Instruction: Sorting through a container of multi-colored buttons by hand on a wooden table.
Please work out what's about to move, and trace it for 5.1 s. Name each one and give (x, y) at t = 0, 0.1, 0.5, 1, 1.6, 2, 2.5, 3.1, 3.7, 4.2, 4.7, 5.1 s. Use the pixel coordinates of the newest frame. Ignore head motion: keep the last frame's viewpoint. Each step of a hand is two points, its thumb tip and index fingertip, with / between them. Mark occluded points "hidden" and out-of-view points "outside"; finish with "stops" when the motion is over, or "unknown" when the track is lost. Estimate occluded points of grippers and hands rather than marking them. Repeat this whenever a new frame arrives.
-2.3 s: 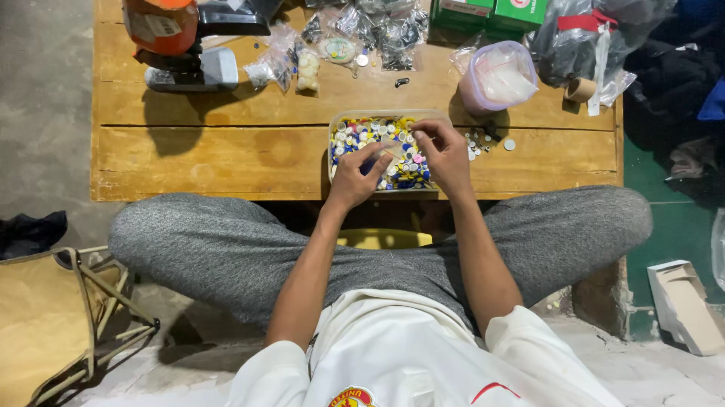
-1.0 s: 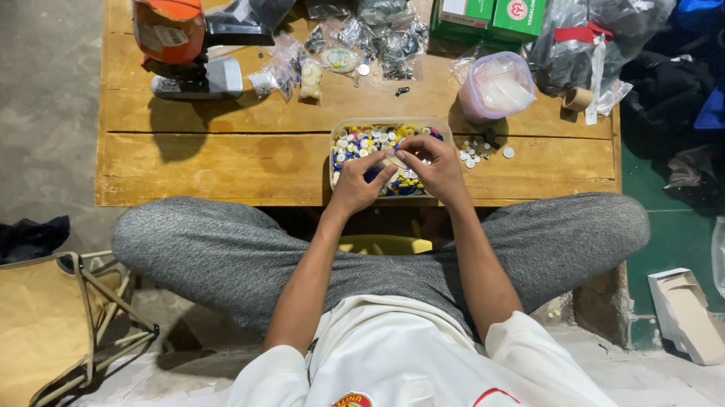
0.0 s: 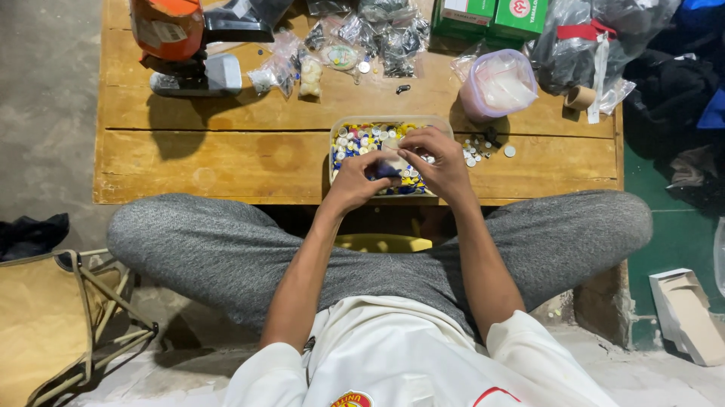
small clear plastic bag of blue buttons: (387, 166) (388, 164) (384, 151) (373, 149) (367, 154) (371, 155) (376, 159) (380, 165) (384, 165) (385, 154) (368, 148) (370, 145)
left hand: (397, 183)/(400, 155) (398, 181)/(398, 158) (395, 173)/(386, 147) (390, 164)/(376, 144) (388, 155)/(376, 141) (393, 161)/(381, 144) (392, 163)/(388, 147) (396, 173)/(394, 154) (397, 176)/(397, 156) (397, 175)/(388, 157) (376, 155)/(367, 147) (388, 157)/(376, 143)
right hand: (399, 151)/(398, 144) (398, 152)/(397, 143) (399, 152)/(401, 139) (391, 158)/(387, 149) (394, 157)/(391, 148) (399, 155)/(393, 148) (409, 142)/(403, 135) (393, 155)/(392, 150) (397, 153)/(396, 151) (407, 144)/(406, 136) (376, 173)/(372, 153) (392, 158)/(387, 147)

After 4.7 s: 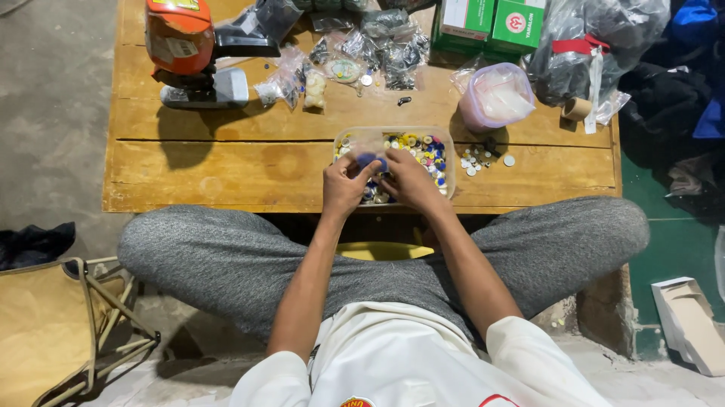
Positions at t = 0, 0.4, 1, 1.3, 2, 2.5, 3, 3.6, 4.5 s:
small clear plastic bag of blue buttons: (370, 157) (372, 155) (371, 157) (367, 160) (382, 170) (373, 164) stops
left hand: (379, 164)/(370, 156) (390, 166)/(379, 153) (379, 163)/(378, 155) (379, 161)/(376, 152) (401, 176)/(396, 159) (378, 162)/(372, 149) stops
right hand: (378, 182)/(375, 162) (394, 167)/(389, 157) (412, 163)/(400, 150) (411, 160)/(401, 149) (402, 159)/(398, 153) (395, 173)/(392, 165) (391, 171)/(394, 168) stops

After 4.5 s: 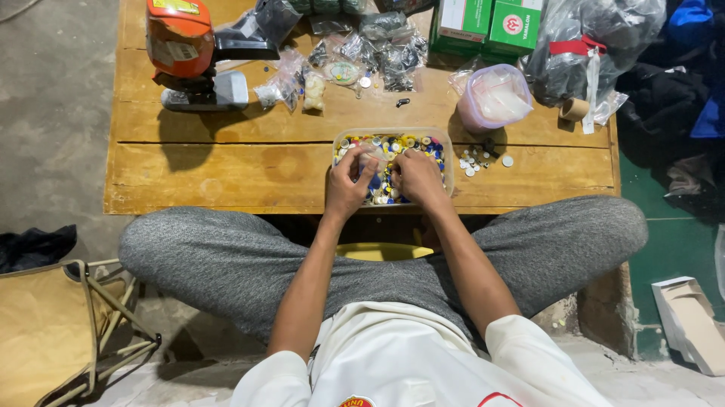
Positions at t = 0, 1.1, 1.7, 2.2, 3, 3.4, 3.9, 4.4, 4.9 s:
small clear plastic bag of blue buttons: (370, 165) (370, 164) (371, 166) (370, 165) (363, 162) (368, 163) (381, 173) stops
left hand: (375, 161)/(371, 151) (376, 161)/(372, 150) (384, 165)/(376, 150) (379, 162)/(376, 151) (368, 155)/(370, 148) (378, 160)/(374, 150) (400, 178)/(395, 163) (396, 186)/(394, 157) (395, 192)/(393, 169)
right hand: (391, 174)/(397, 172) (406, 162)/(407, 160) (470, 148)/(468, 143) (489, 172)/(488, 170) (394, 175)/(393, 168) (398, 176)/(395, 170) (398, 162)/(394, 156) (394, 164)/(396, 160) (399, 160)/(398, 156)

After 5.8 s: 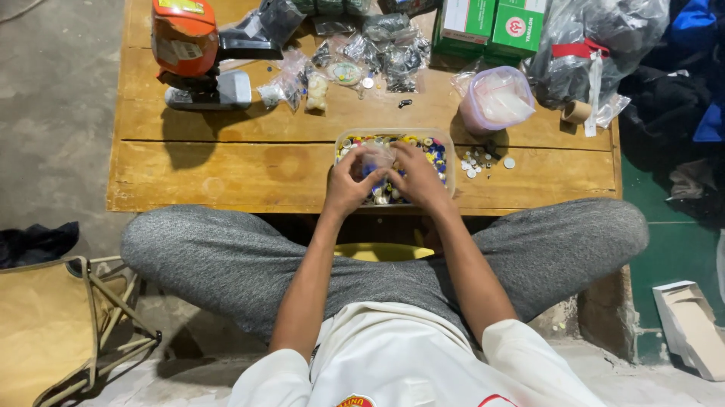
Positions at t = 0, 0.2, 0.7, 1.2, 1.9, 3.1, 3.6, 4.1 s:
left hand: (387, 171)/(375, 152) (385, 169)/(372, 153) (380, 162)/(369, 149) (375, 158)/(375, 151) (389, 167)/(386, 158) (395, 189)/(394, 169) (395, 179)/(387, 161) (391, 168)/(382, 158)
right hand: (385, 171)/(387, 155) (375, 189)/(380, 177) (395, 171)/(387, 160) (411, 166)/(400, 151) (404, 165)/(399, 156) (398, 165)/(398, 158) (417, 150)/(414, 143) (393, 175)/(392, 164)

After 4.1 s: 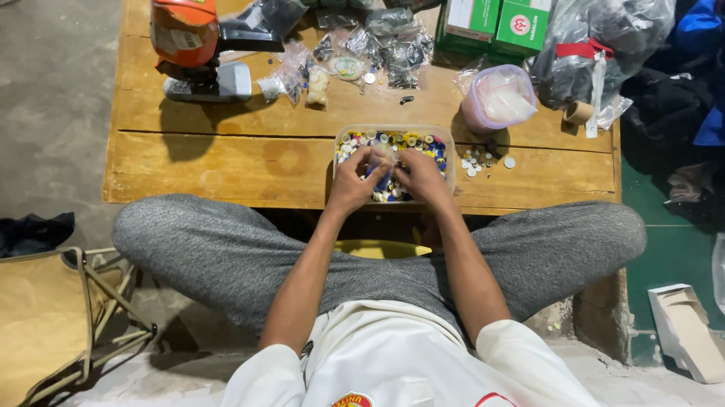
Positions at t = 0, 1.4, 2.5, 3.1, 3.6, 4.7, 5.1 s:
left hand: (392, 163)/(383, 153) (379, 153)/(375, 145) (394, 164)/(388, 152) (391, 172)/(385, 144) (393, 174)/(380, 150) (385, 160)/(371, 141) (388, 162)/(381, 147)
right hand: (393, 170)/(393, 160) (420, 154)/(409, 136) (409, 148)/(410, 134) (421, 143)/(415, 136) (398, 171)/(396, 165) (415, 151)/(411, 137) (407, 158)/(400, 146)

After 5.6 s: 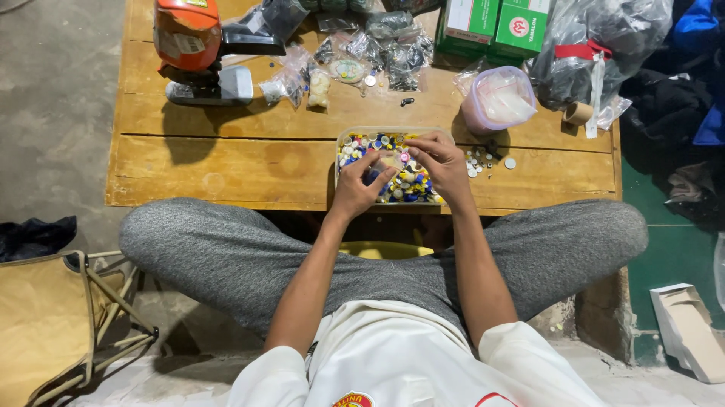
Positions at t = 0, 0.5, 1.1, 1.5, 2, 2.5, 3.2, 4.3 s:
small clear plastic bag of blue buttons: (381, 167) (385, 170) (383, 158) (375, 157) (365, 157) (363, 157) (369, 160) (373, 163)
left hand: (398, 171)/(394, 155) (402, 177)/(399, 156) (392, 172)/(380, 150) (393, 169)/(376, 144) (381, 157)/(372, 144) (364, 149)/(364, 141) (378, 157)/(377, 149) (385, 160)/(388, 148)
right hand: (410, 149)/(408, 138) (407, 155)/(403, 151) (395, 175)/(394, 164) (404, 156)/(400, 148) (412, 157)/(402, 144) (392, 153)/(389, 142) (407, 153)/(406, 142) (401, 190)/(393, 185)

